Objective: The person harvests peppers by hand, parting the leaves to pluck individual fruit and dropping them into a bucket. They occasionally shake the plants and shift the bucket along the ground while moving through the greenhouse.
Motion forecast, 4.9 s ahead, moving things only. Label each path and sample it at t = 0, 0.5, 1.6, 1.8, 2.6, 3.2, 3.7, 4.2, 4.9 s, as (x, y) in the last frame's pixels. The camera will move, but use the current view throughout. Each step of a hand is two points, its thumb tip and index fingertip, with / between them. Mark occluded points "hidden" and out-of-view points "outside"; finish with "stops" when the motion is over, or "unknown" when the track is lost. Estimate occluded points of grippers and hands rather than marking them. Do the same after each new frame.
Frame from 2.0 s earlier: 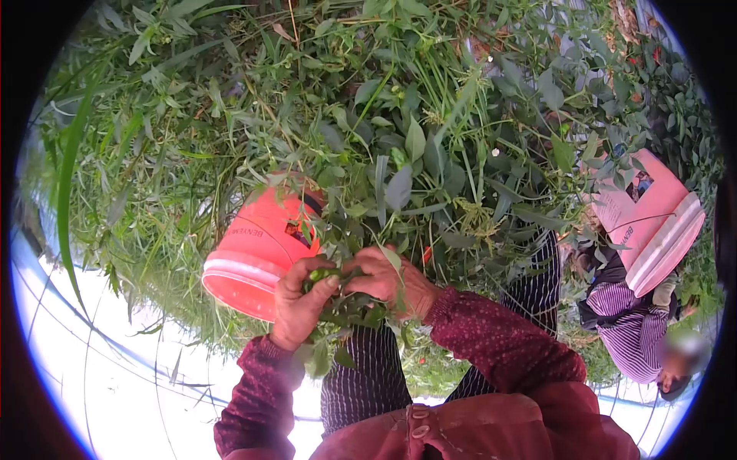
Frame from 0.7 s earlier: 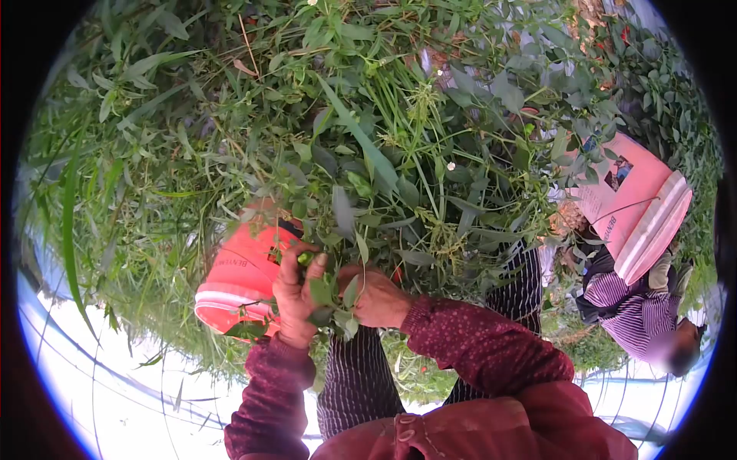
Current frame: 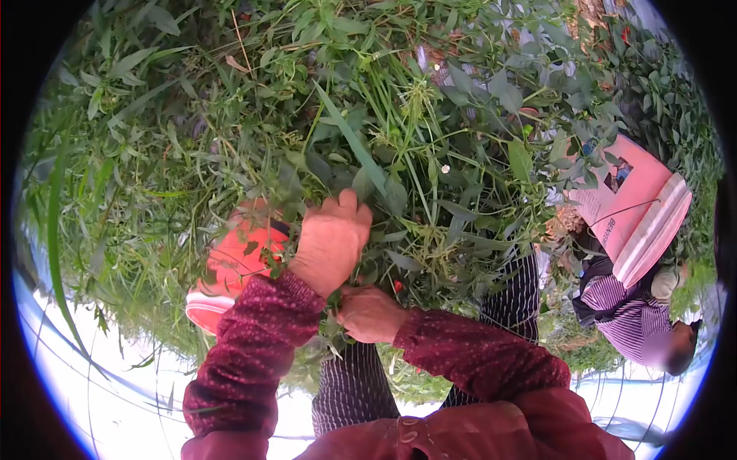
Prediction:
green pepper: hidden hidden hidden hidden (329, 252) (313, 267) (313, 291) (226, 352) hidden
green pepper: hidden hidden hidden hidden hidden (335, 256) (333, 269) (332, 251) (325, 268)
leafy pepper plant: (363, 242) (354, 256) (348, 246) (340, 249) (341, 281) (329, 281) (327, 281) (313, 280) (321, 271)
left hand: (347, 231)/(352, 218) (364, 298)/(355, 282) (334, 227)/(328, 209) (326, 226)/(329, 222) (333, 280)/(321, 254) (326, 269)/(307, 252) (319, 293)/(304, 272) (235, 349)/(224, 338) (314, 251)/(308, 245)
right hand: (348, 325)/(350, 319) (395, 315)/(369, 299) (361, 240)/(340, 218) (331, 217)/(339, 215) (343, 258)/(335, 221) (334, 268)/(321, 232) (332, 280)/(314, 265) (324, 268)/(314, 254) (334, 300)/(313, 279)

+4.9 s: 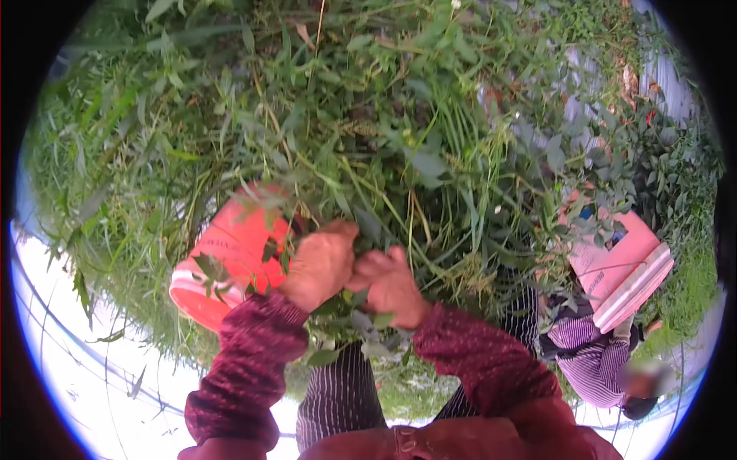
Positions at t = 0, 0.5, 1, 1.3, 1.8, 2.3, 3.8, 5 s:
green pepper: (359, 274) (351, 285) (346, 298) hidden hidden hidden hidden hidden
leafy pepper plant: (351, 276) (356, 278) (353, 279) (378, 249) (373, 232) (361, 283) (361, 267) (344, 267)
left hand: (346, 254)/(340, 246) (336, 262)/(333, 253) (347, 225)/(366, 209) (386, 187)/(387, 183) (358, 259)/(358, 244) (349, 298)/(348, 282) (352, 269)/(344, 259) (292, 214)/(301, 206)
right hand: (360, 308)/(342, 283) (364, 295)/(358, 274) (373, 307)/(357, 291) (369, 308)/(352, 292) (377, 298)/(362, 265) (377, 282)/(363, 251) (369, 276)/(371, 263) (390, 271)/(380, 244)

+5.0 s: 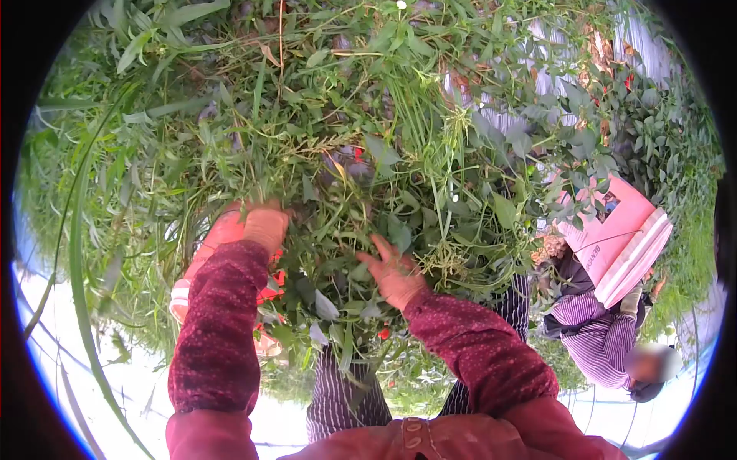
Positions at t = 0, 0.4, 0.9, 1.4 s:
leafy pepper plant: (334, 270) (392, 252) stops
left hand: (277, 224)/(285, 215) (285, 223)/(300, 203) (345, 223)/(358, 210) (343, 225)/(365, 201)
right hand: (377, 269)/(365, 244) (386, 274)/(369, 246) (481, 169)/(463, 135) (497, 168)/(480, 139)

